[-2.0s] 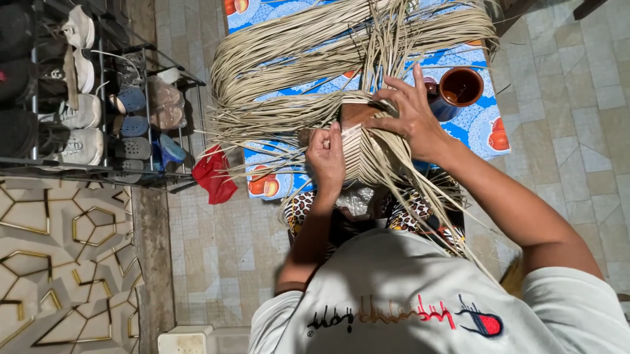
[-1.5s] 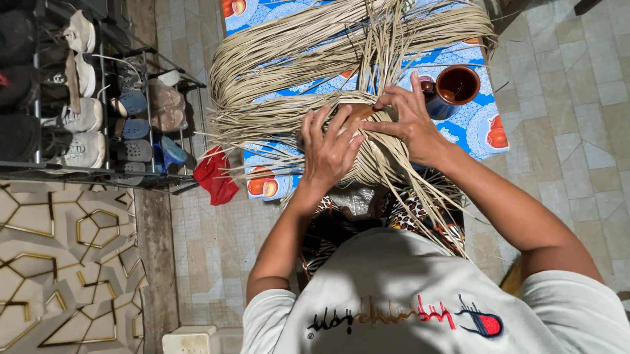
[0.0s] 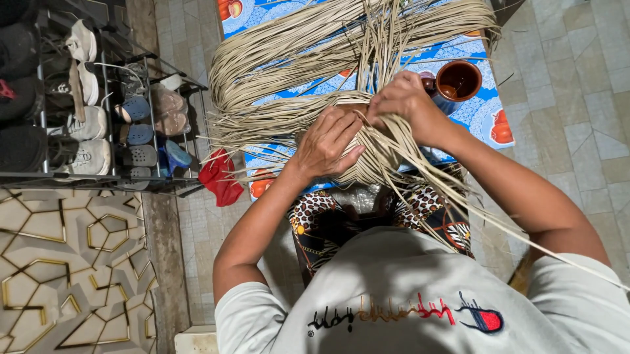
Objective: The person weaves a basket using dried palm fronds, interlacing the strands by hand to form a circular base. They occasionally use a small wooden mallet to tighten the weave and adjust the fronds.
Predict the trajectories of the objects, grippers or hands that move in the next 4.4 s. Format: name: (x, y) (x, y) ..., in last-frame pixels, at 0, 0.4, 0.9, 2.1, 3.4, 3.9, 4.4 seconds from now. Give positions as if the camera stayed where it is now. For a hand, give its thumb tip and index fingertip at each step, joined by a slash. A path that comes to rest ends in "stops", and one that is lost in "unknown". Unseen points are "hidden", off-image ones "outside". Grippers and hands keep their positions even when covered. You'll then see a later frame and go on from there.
left hand: (364, 148)/(361, 124) (366, 146)/(361, 123) (364, 145)/(362, 124) (369, 148)/(364, 121) (375, 149)/(368, 118) (378, 147)/(372, 118) (383, 147)/(368, 119)
right hand: (374, 122)/(375, 120) (349, 97)/(348, 102) (378, 114)/(376, 114) (362, 103)/(368, 102) (385, 106)/(384, 108) (379, 112)/(374, 107) (375, 99)/(377, 93)

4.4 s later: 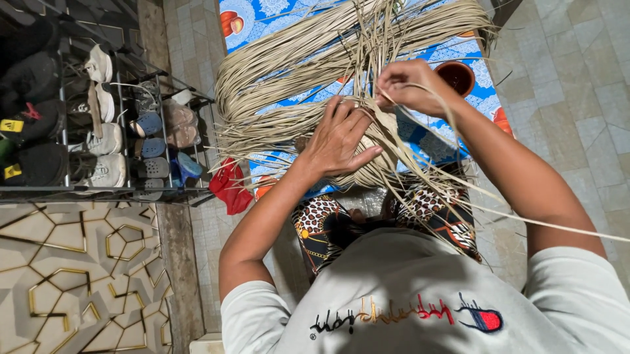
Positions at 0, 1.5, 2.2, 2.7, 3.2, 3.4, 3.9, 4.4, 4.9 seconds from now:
left hand: (384, 149)/(369, 123) (385, 147)/(377, 113) (385, 155)/(379, 115) (387, 160)/(379, 113) (382, 156)/(386, 125) (384, 158)/(384, 128) (389, 158)/(383, 130) (388, 158)/(392, 125) (388, 157)/(393, 116)
right hand: (374, 103)/(376, 97) (331, 109)/(344, 60) (458, 261)/(450, 252) (395, 147)/(388, 129) (379, 119)/(381, 119) (381, 113)/(381, 113) (380, 116)/(382, 112) (385, 117)/(389, 121) (379, 99)/(381, 103)

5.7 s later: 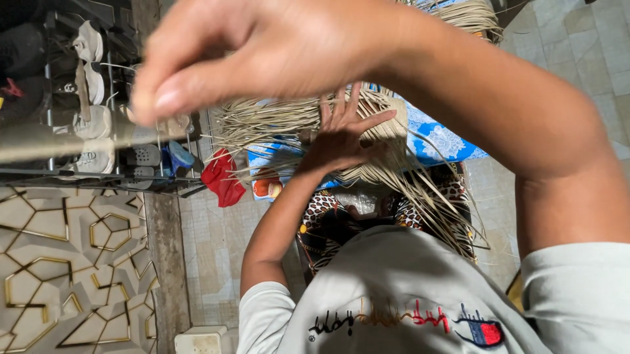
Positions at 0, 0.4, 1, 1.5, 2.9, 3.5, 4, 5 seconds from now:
partly woven palm basket on wooden mold: (376, 138) (367, 140) (366, 137) (359, 138) (363, 134) stops
left hand: (390, 149)/(395, 109) (333, 129)/(322, 99) (346, 111)/(349, 110) (330, 124)/(325, 117) (327, 130)/(327, 146) (327, 127)/(324, 146) (327, 127)/(324, 143) (328, 118)/(325, 136)
right hand: (161, 110)/(146, 128) (391, 86)/(382, 82) (388, 117)/(378, 109) (381, 115)/(370, 109) (382, 176)/(393, 99) (320, 74)/(318, 74) (397, 90)/(386, 24) (354, 108)/(368, 67)

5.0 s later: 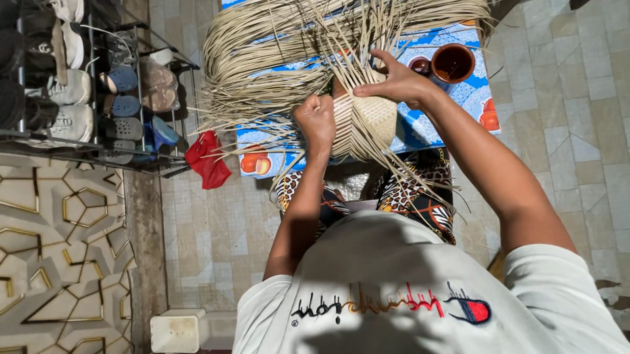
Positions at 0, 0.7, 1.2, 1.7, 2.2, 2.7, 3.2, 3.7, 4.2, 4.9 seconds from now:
partly woven palm basket on wooden mold: (364, 120) (364, 122) (368, 121) (369, 122) (369, 123) (370, 120) (371, 122) (371, 122) (379, 109) (379, 123)
left hand: (325, 102)/(321, 120) (327, 102)/(324, 118) (329, 102)/(326, 120) (330, 103)/(325, 122) (329, 104)/(324, 123) (331, 107)/(331, 122) (331, 111)/(331, 126) (334, 109)/(336, 93) (332, 112)/(335, 90) (333, 135)/(337, 118)
right hand: (354, 92)/(369, 52) (377, 95)/(372, 86) (353, 74)/(354, 83) (337, 91)/(351, 89) (343, 94)/(350, 93) (404, 164)/(405, 170) (504, 165)/(547, 127) (408, 88)/(386, 94) (416, 87)/(405, 67) (413, 112)/(414, 85)

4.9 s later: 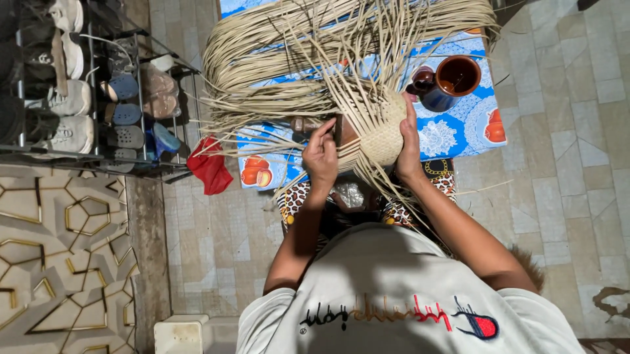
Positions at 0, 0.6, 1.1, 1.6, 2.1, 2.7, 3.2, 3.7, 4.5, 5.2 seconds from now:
partly woven palm basket on wooden mold: (374, 130) (374, 132) (370, 123) (362, 122) (360, 123) (364, 115) (365, 115) (368, 113) (371, 114) (373, 115)
left hand: (329, 141)/(332, 124) (237, 162)/(240, 167) (331, 169)/(341, 174) (329, 102)/(332, 124) (317, 93)/(319, 114) (339, 132)/(339, 117) (338, 133)/(341, 125) (341, 132)/(338, 124) (338, 138)/(334, 122) (345, 134)/(338, 132)
right hand: (408, 120)/(409, 91) (405, 118)/(407, 92) (399, 107)/(399, 85) (385, 90)/(385, 74) (383, 89)/(380, 73) (375, 111)/(381, 74) (378, 107)/(384, 78) (381, 104)/(388, 75) (385, 105)/(392, 75) (387, 106)/(393, 75)

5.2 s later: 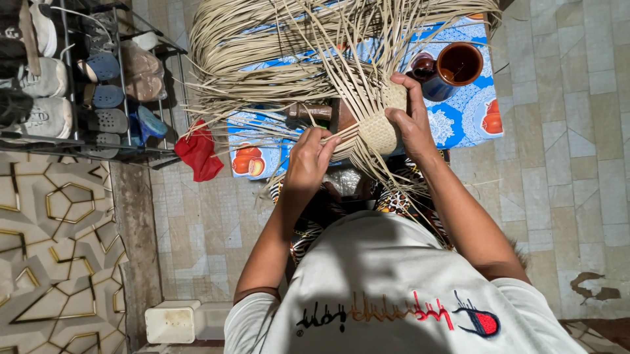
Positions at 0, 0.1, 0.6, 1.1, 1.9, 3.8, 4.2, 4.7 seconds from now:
right hand: (388, 110)/(396, 77) (390, 110)/(397, 77) (392, 114)/(400, 80) (344, 99)/(366, 70) (468, 178)/(467, 195) (582, 164)/(623, 153) (407, 149)/(398, 82) (370, 124)/(365, 110)

